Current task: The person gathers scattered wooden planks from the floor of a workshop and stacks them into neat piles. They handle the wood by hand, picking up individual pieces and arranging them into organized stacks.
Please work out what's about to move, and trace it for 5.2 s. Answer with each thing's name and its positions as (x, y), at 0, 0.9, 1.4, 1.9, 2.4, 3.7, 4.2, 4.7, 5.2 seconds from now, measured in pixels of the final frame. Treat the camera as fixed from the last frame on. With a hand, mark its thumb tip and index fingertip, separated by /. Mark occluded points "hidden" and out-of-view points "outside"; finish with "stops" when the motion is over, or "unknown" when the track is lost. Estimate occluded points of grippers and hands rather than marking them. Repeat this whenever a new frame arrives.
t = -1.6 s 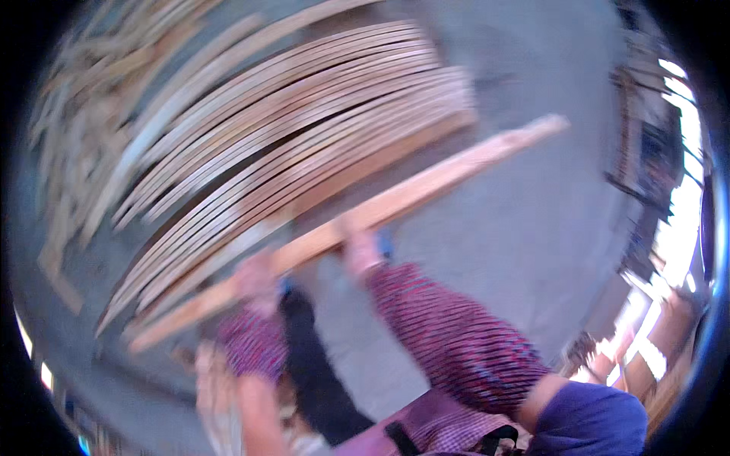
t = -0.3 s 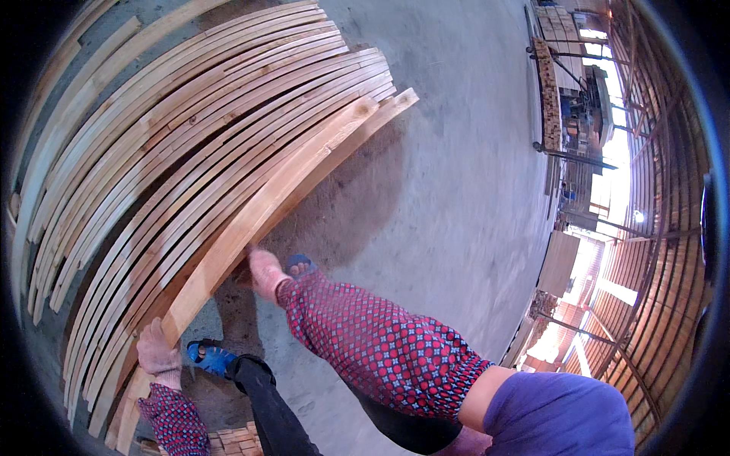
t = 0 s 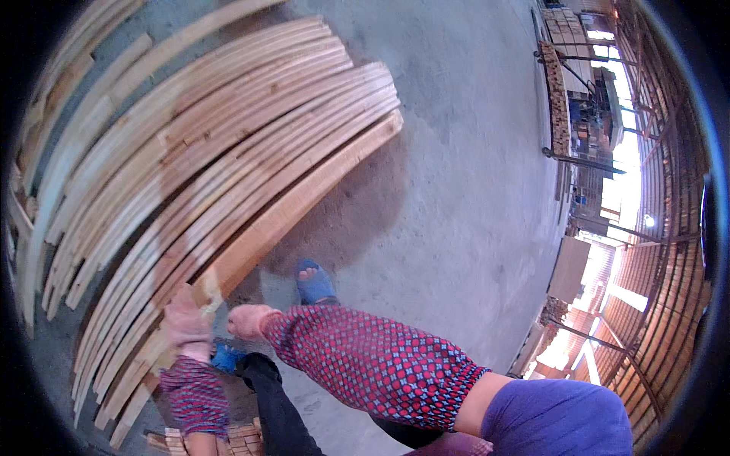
long curved wooden plank: (245, 251) (236, 283) stops
bundle of curved wooden planks: (171, 131) (171, 131) (171, 131) (171, 131) (171, 131) (202, 136) (212, 124) (199, 140) (227, 81)
long curved wooden plank: (114, 97) (114, 97) (114, 97) (114, 97) (114, 97) (128, 115) (169, 106) (129, 144) (163, 86)
left hand: (207, 308)/(186, 287) (305, 281)/(259, 272) (361, 169)/(346, 165) (427, 113)/(420, 113) (331, 97)/(313, 125) (274, 108)/(271, 144) (265, 117)/(255, 142) (253, 156)/(239, 173) (283, 73)/(273, 106)
right hand: (230, 329)/(236, 327) (471, 209)/(458, 207) (516, 107)/(505, 114) outside (349, 33)/(334, 26) (250, 46)/(240, 33) (255, 63)/(248, 63) (209, 86)/(186, 92) (234, 43)/(229, 42)

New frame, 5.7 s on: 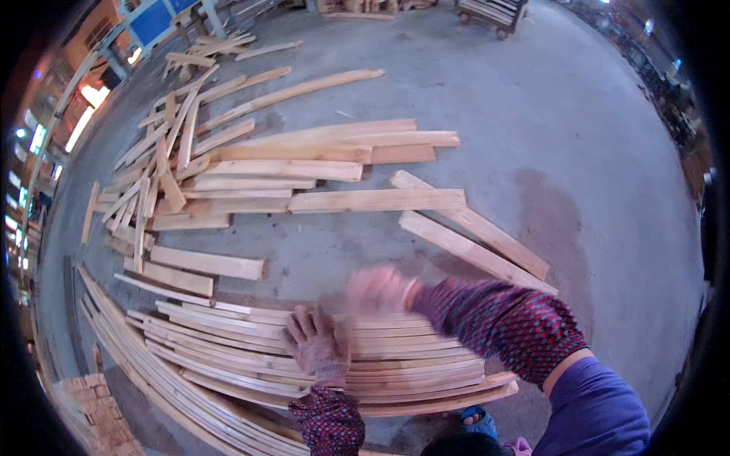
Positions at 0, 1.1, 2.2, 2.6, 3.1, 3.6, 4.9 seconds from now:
bundle of curved wooden planks: (314, 353) (294, 358) (295, 353) (311, 352) (309, 365) (324, 356) (307, 364)
long curved wooden plank: (365, 140) (357, 162) (288, 138) (389, 263) (323, 302) (326, 301) (306, 293)
long curved wooden plank: (291, 152) (291, 152) (291, 152) (291, 152) (291, 152) (291, 152) (320, 267)
left hand: (344, 324)/(317, 307) (354, 323)/(326, 308) (354, 316)/(328, 300) (361, 256)/(369, 260) (305, 289)/(284, 295) (343, 293)/(324, 293) (350, 312)/(314, 298)
right hand: (362, 286)/(367, 282) (471, 183)/(467, 166) (479, 148)/(467, 133) (583, 368)/(580, 356) (540, 312)/(538, 296) (460, 241)/(460, 236) (468, 268)/(465, 256)

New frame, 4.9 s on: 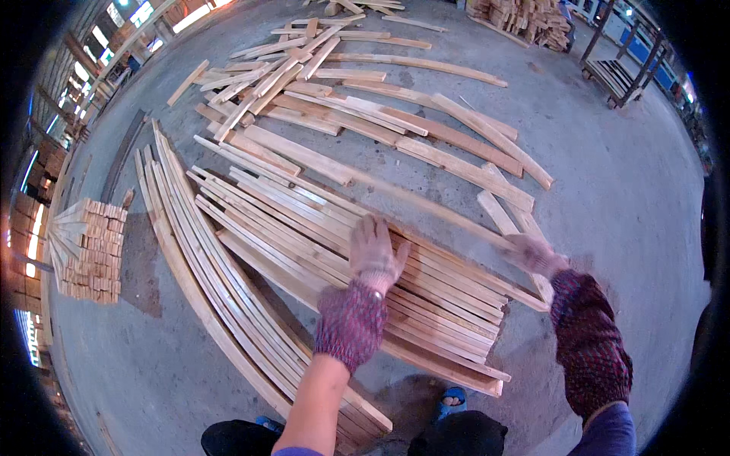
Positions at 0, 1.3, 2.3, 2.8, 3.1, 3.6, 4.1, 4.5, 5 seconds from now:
bundle of curved wooden planks: (348, 268) (342, 276) (227, 276) hidden hidden hidden hidden hidden hidden
left hand: (404, 244)/(380, 218) (349, 318)/(355, 312) outside unknown
right hand: (509, 257)/(509, 250) (392, 254)/(396, 253) unknown

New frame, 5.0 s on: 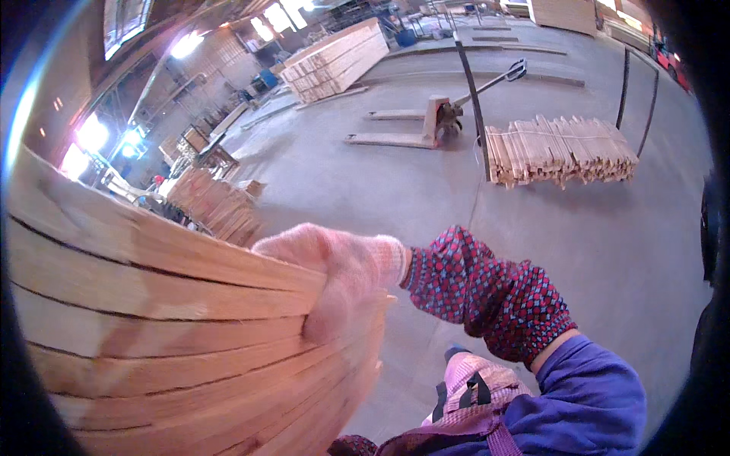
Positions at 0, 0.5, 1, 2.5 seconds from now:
bundle of curved wooden planks: (194, 336) (189, 347) (297, 110) (269, 82)
left hand: (295, 316)/(268, 310) (294, 330)/(268, 320) (316, 313)/(298, 281) (263, 114)/(258, 116)
right hand: (307, 351)/(251, 306) (268, 349)/(214, 298) (437, 169)/(429, 157) (302, 97)/(301, 99)

